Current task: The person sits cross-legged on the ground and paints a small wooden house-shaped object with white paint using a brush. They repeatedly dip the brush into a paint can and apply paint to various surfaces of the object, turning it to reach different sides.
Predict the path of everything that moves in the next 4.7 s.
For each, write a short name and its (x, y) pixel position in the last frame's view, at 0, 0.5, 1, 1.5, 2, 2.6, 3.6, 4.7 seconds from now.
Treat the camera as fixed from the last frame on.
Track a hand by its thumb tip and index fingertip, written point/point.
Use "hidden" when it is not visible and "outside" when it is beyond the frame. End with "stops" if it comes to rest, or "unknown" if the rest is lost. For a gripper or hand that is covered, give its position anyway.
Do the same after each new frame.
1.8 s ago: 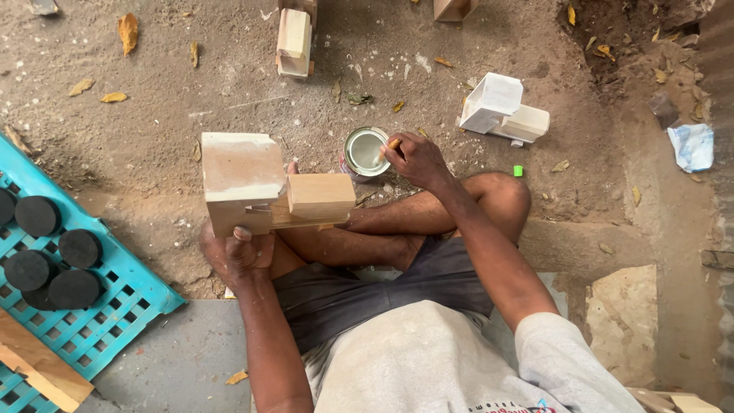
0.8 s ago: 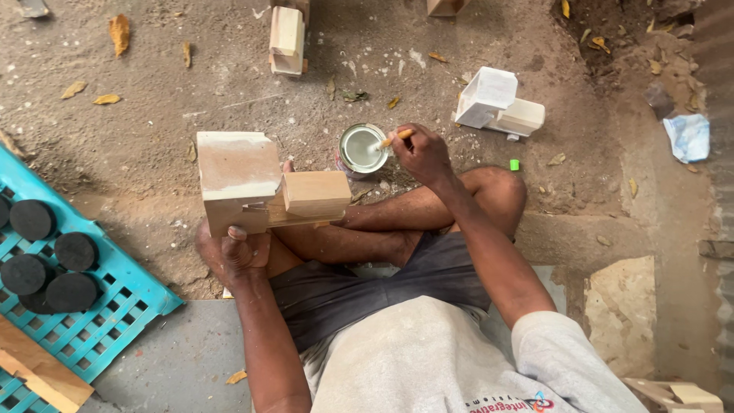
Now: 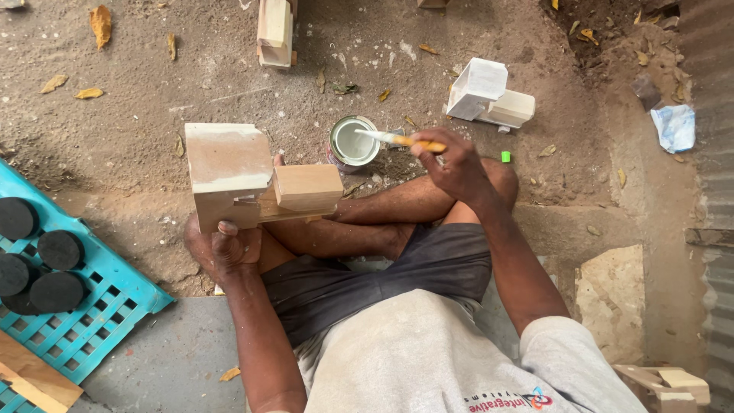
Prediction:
wooden toy truck with house-shaped cab: (250, 184) (246, 184) (247, 177) (197, 191) (179, 203) (150, 223) (166, 201) (208, 179)
yellow-handled paintbrush: (400, 140) (415, 160) (472, 199) (377, 295) (345, 300) (337, 310) (344, 310) (333, 275)
left hand: (222, 227)/(225, 205) (219, 229)/(222, 202) (232, 236)/(230, 206) (209, 261)/(200, 207) (193, 278)/(168, 202) (173, 303)/(142, 204) (186, 278)/(159, 219) (216, 258)/(198, 212)
right hand: (414, 153)/(413, 143) (432, 175)/(429, 158) (523, 221)/(522, 206) (416, 318)/(430, 317) (377, 343)/(385, 332) (380, 359)/(390, 351) (394, 357)/(404, 353) (353, 316)/(367, 301)

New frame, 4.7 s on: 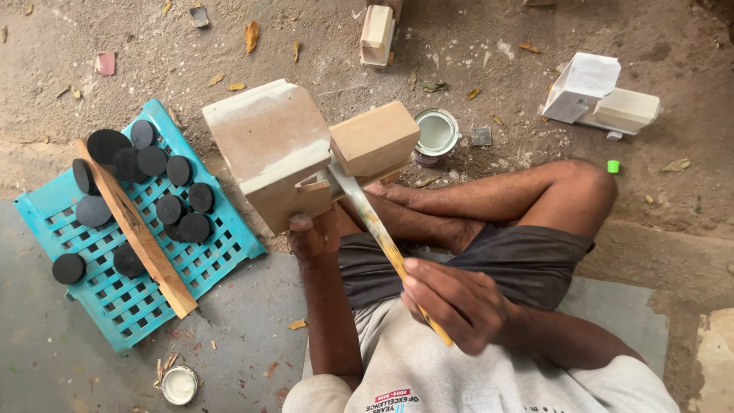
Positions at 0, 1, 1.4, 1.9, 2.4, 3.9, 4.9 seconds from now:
yellow-handled paintbrush: (388, 249) (405, 266) (409, 267) (409, 266) (393, 241) (423, 270) (393, 249)
left hand: (299, 224)/(293, 185) (294, 219)/(291, 185) (292, 219)/(287, 180) (306, 217)/(295, 180) (317, 215)/(306, 179) (308, 212)/(296, 180) (289, 219)/(287, 181)
right hand: (401, 292)/(415, 278) (429, 314)/(437, 303) (427, 311)/(436, 301) (422, 307)/(432, 294) (405, 283)/(415, 268) (447, 313)/(456, 305) (418, 303)/(425, 289)

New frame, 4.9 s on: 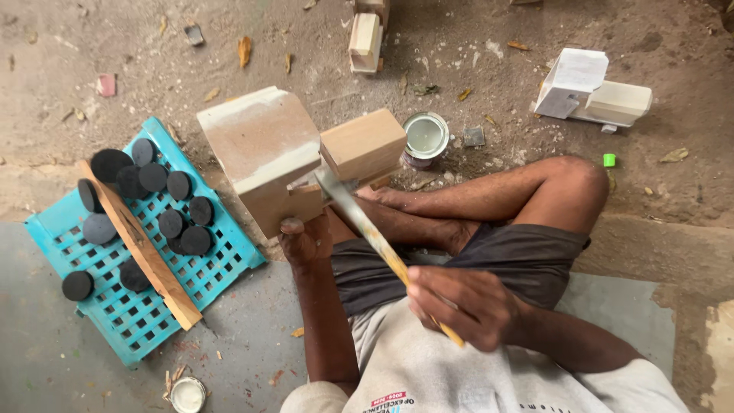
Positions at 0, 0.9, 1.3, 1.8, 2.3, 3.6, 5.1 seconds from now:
wooden toy truck with house-shaped cab: (294, 162) (282, 170) (294, 153) (327, 125) (341, 125) (310, 144) (300, 158)
yellow-handled paintbrush: (388, 254) (404, 279) (463, 279) (449, 259) (424, 241) (483, 167) (440, 136)
left hand: (287, 228)/(284, 190) (278, 234)/(273, 191) (293, 211)/(287, 182) (327, 164)/(276, 162) (349, 165)/(283, 150) (311, 173)/(254, 172) (304, 186)/(249, 179)
right hand: (415, 306)/(421, 292) (433, 319)/(436, 312) (499, 318)/(509, 311) (473, 299)/(486, 288) (432, 271)/(444, 263) (498, 180)/(508, 170) (430, 134)/(439, 129)

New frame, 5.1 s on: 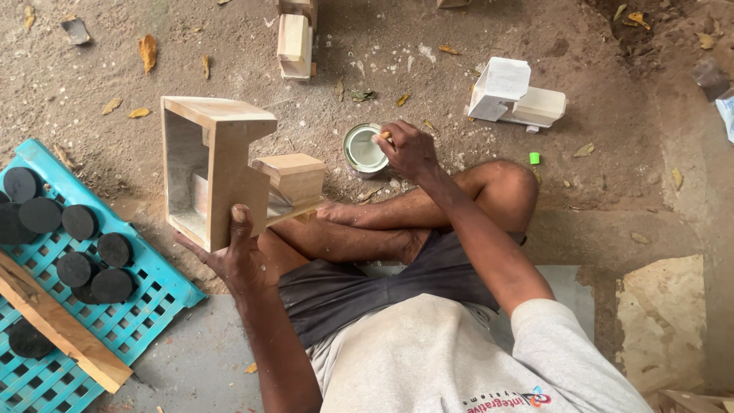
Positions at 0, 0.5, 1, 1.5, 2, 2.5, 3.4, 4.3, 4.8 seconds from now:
wooden toy truck with house-shaped cab: (235, 178) (233, 174) (239, 169) (241, 170) (247, 165) (261, 153) (272, 149) (269, 154) (262, 153)
yellow-handled paintbrush: (381, 139) (388, 134) (408, 138) (403, 159) (442, 161) (412, 254) (361, 250) (372, 260) (363, 261)
left hand: (243, 210)/(175, 205) (241, 211)/(173, 210) (248, 206)/(180, 198) (249, 205)/(180, 198) (254, 200)/(185, 198) (267, 183)/(204, 183) (284, 184)/(212, 174) (280, 189)/(203, 177) (272, 187)/(203, 177)
right hand: (370, 137)/(378, 132) (382, 131)/(389, 127) (418, 135)/(427, 132) (411, 173)/(411, 158) (463, 174)/(466, 163) (450, 293)/(454, 286) (383, 294)/(378, 278) (397, 302)/(396, 291) (385, 303)/(387, 292)

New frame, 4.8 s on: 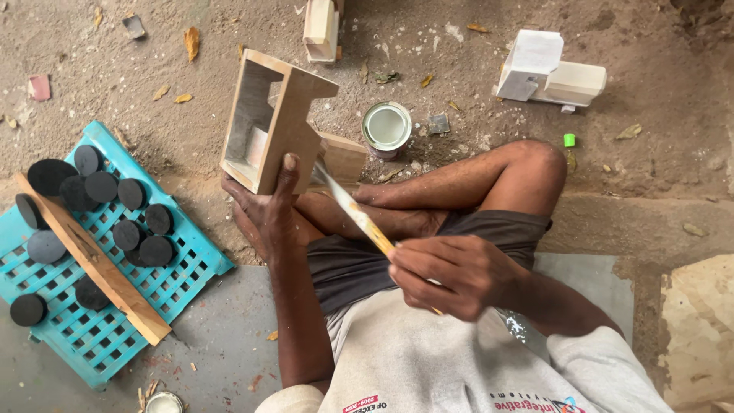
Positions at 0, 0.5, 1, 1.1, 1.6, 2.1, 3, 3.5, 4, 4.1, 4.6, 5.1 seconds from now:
wooden toy truck with house-shaped cab: (287, 132) (286, 131) (275, 135) (275, 135) (275, 137) (280, 137) (286, 141) (286, 144) (294, 153) (294, 159) (302, 185) (315, 181)
yellow-handled paintbrush: (376, 236) (365, 233) (344, 231) (340, 229) (348, 236) (350, 222) (406, 219) (391, 206) (423, 229) (426, 231) (483, 222) (504, 225)
left hand: (293, 163)/(234, 155) (291, 162)/(231, 155) (274, 161)/(216, 157) (274, 161)/(218, 156) (276, 164)/(218, 157) (282, 169)/(224, 158) (286, 176)/(227, 156) (283, 185)/(226, 158) (285, 208)/(231, 163) (281, 219)/(231, 172) (270, 236)/(242, 179) (282, 240)/(245, 164)
right hand: (397, 279)/(397, 267) (385, 280)/(384, 264) (359, 276)/(358, 270) (355, 267)/(349, 256) (366, 288)/(362, 269) (372, 269)/(365, 247) (427, 254)/(429, 237) (424, 240)/(421, 229) (449, 254)/(449, 251) (454, 253)/(457, 251) (513, 226)/(510, 221) (539, 234)/(531, 231)

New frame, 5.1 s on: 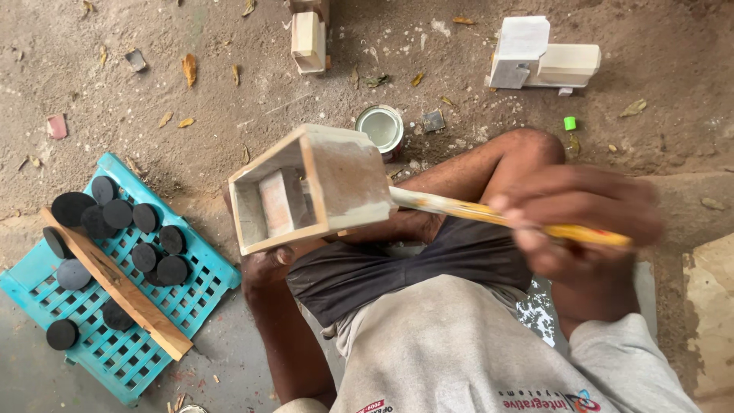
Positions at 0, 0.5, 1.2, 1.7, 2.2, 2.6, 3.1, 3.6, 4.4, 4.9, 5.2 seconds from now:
wooden toy truck with house-shaped cab: (314, 189) (319, 176) (308, 158) (283, 161) (281, 182) (301, 188) (335, 192) (341, 202) (364, 218) (374, 225) (375, 217)
yellow-handled paintbrush: (499, 217) (463, 243) (435, 251) (452, 216) (446, 166) (452, 106) (471, 82) (485, 85) (492, 68) (496, 48) (518, 40)
left hand: (286, 250)/(247, 179) (299, 247)/(255, 175) (296, 219)/(242, 167) (253, 186)/(257, 167) (252, 206)/(261, 184) (273, 225)/(288, 190) (315, 236)/(327, 199) (324, 252)/(326, 203) (332, 256)/(342, 207) (351, 261)/(346, 205) (353, 262)/(337, 206)
right hand: (534, 224)/(527, 220) (492, 252)/(492, 251) (477, 274)/(470, 272) (516, 245)/(513, 238) (509, 233)/(513, 210) (486, 207)/(487, 189) (489, 173)/(486, 153) (517, 183)/(514, 162) (537, 165)/(529, 143) (543, 133)/(536, 111) (559, 118)/(555, 101)

